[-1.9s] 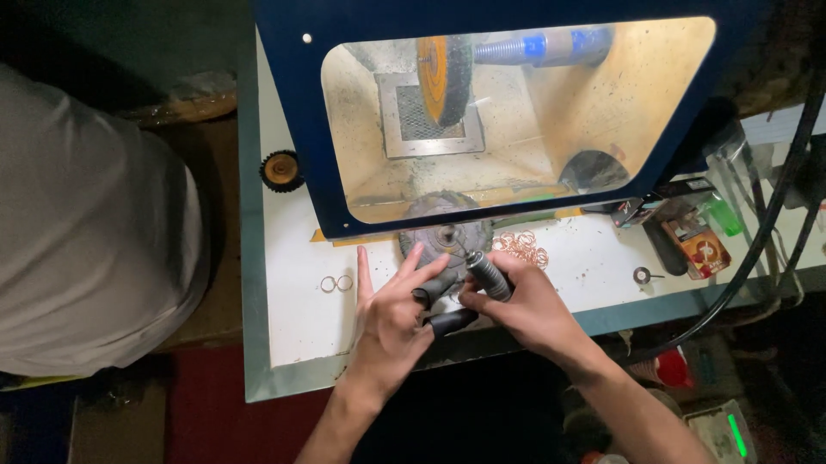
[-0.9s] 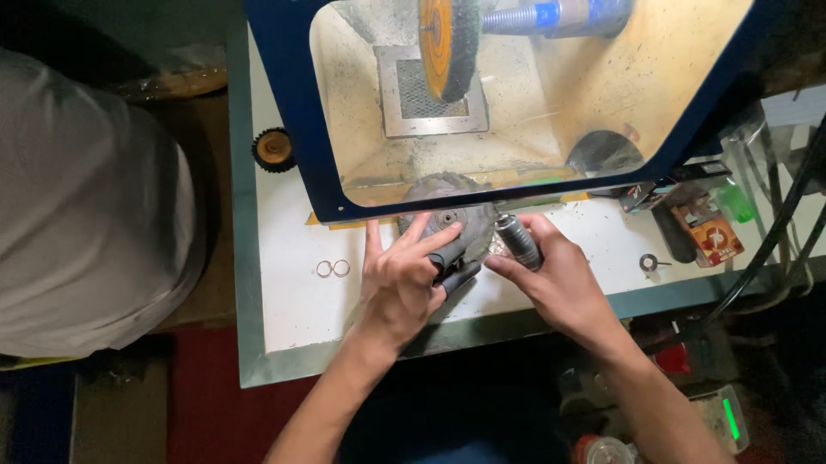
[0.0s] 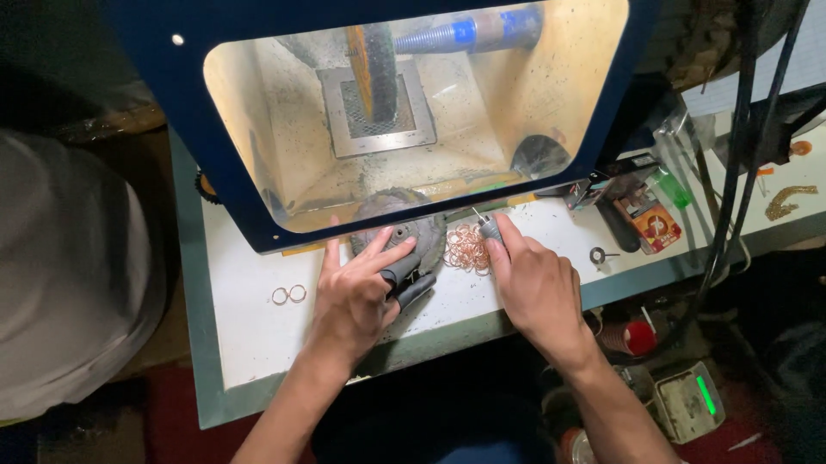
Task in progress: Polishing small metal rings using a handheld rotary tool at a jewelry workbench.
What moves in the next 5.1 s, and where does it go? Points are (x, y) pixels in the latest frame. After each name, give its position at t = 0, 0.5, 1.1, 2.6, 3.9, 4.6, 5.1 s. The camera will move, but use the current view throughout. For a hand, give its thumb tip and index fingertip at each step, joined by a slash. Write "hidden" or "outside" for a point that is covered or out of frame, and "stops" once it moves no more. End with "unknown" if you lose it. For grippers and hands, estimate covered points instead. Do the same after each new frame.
handheld rotary tool: (492, 233) (493, 235) (464, 293) stops
left hand: (392, 300)/(398, 299) (387, 296)/(396, 295) (394, 293)/(402, 287) (417, 288)/(426, 273) (421, 291)/(424, 273) stops
right hand: (493, 243)/(498, 217) (493, 243)/(493, 214) (462, 304)/(450, 268) (458, 296)/(443, 269) stops

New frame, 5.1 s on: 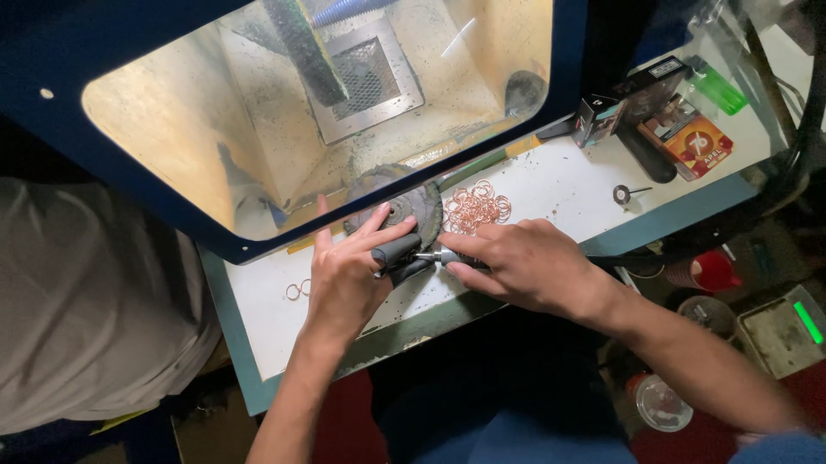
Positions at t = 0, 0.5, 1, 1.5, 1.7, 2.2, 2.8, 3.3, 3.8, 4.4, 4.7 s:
handheld rotary tool: (458, 259) (460, 260) (460, 259) (457, 258) (460, 258) (460, 258) (457, 260) (499, 263) stops
small copper ring: (409, 258) (409, 257) (409, 257) (409, 256) (409, 257) (410, 256) (408, 257) hidden hidden (314, 293) (314, 293)
left hand: (423, 266)/(420, 247) (421, 266)/(420, 248) (423, 265)/(420, 248) (423, 265)/(421, 246) (421, 265)/(420, 248) (421, 265)/(421, 247) (410, 262)/(419, 250) (403, 261)/(414, 254) (335, 305)/(338, 330) (269, 345)/(274, 374) (331, 331)/(293, 322)
right hand: (452, 267)/(437, 240) (453, 268)/(440, 242) (454, 269)/(437, 239) (452, 266)/(437, 239) (453, 266)/(437, 239) (453, 266)/(439, 240) (455, 273)/(439, 237) (491, 275)/(477, 236) (499, 276)/(484, 233) (499, 278)/(484, 236) (497, 278)/(478, 230)

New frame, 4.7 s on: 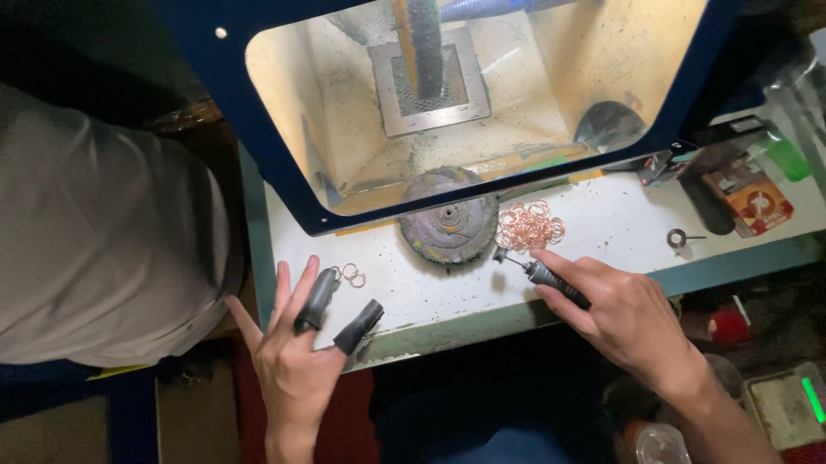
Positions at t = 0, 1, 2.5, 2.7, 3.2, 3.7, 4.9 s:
handheld rotary tool: (552, 280) (544, 244) (551, 216) (547, 211) (540, 201) (547, 252) (499, 268)
left hand: (375, 319)/(338, 303) (401, 330)/(400, 312) (462, 270)/(449, 273) (463, 271)/(448, 273) (465, 271)/(448, 278) (460, 271)/(455, 261) (459, 271)/(458, 262)
right hand: (544, 296)/(534, 246) (530, 258)/(530, 218) (541, 219)/(549, 195) (539, 217)/(547, 190) (532, 210)/(548, 188) (529, 255)/(538, 233) (497, 281)/(491, 253)

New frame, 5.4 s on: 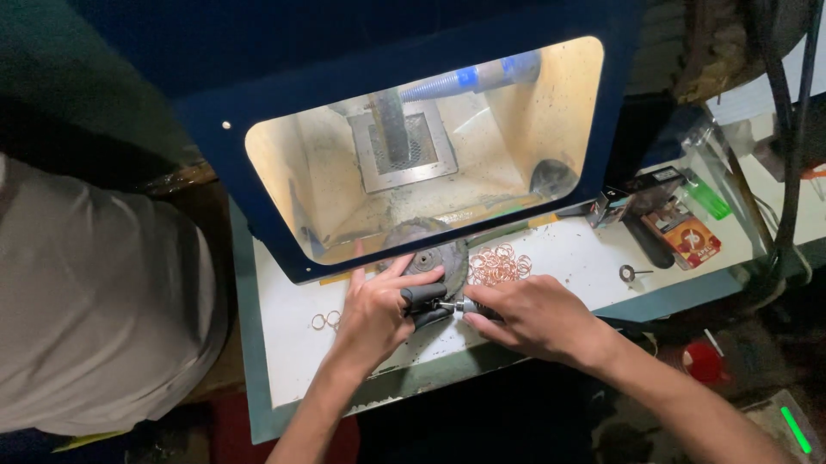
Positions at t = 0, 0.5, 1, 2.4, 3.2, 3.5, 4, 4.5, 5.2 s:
left hand: (438, 316)/(443, 299) (437, 315)/(442, 300) (437, 313)/(440, 299) (437, 314)/(442, 299) (434, 315)/(445, 298) (431, 317)/(447, 295) (435, 318)/(447, 297) (437, 318)/(448, 283) (436, 320)/(449, 285)

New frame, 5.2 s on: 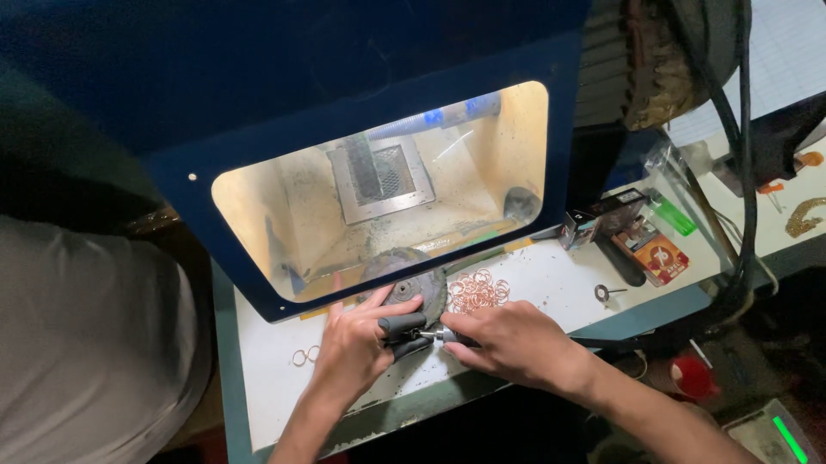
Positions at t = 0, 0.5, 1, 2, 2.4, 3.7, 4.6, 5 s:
handheld rotary tool: (456, 336) (455, 334) (455, 335) (493, 346) (494, 346) (500, 297) (499, 281) (445, 313)
small copper ring: (414, 334) (414, 332) (414, 331) hidden hidden (325, 361) stops
left hand: (416, 348)/(426, 312) (418, 346)/(425, 314) (421, 344)/(422, 323) (359, 365)/(340, 354) (298, 385)/(309, 368) (396, 427)/(399, 401) (371, 419)/(380, 384) (389, 401)/(389, 379)
right hand: (450, 347)/(458, 327) (447, 346)/(453, 322) (451, 347)/(447, 323) (489, 363)/(476, 326) (488, 362)/(475, 325) (484, 307)/(481, 267) (490, 293)/(486, 259) (430, 326)/(427, 296)

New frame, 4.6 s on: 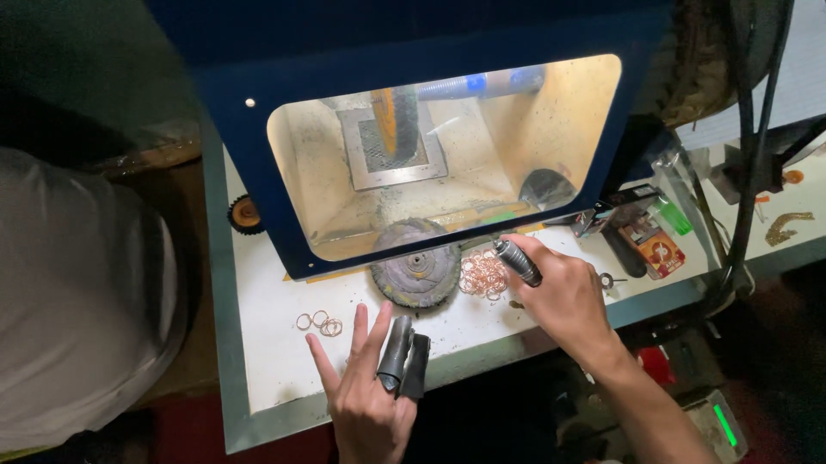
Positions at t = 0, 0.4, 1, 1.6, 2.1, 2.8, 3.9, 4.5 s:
handheld rotary tool: (519, 262) (466, 287) (441, 297) (504, 273) (503, 255) (514, 254) (501, 314) (469, 285)
left hand: (394, 387)/(404, 352) (406, 371)/(409, 348) (405, 321)/(416, 328) (429, 317)/(419, 313) (432, 317)/(418, 322) (423, 318)/(418, 312) (427, 316)/(423, 303) (428, 319)/(425, 291)
right hand: (508, 272)/(507, 238) (451, 299)/(450, 269) (437, 310)/(438, 245) (495, 284)/(495, 248) (499, 265)/(505, 239) (507, 261)/(512, 232) (488, 325)/(479, 289) (454, 299)/(459, 273)

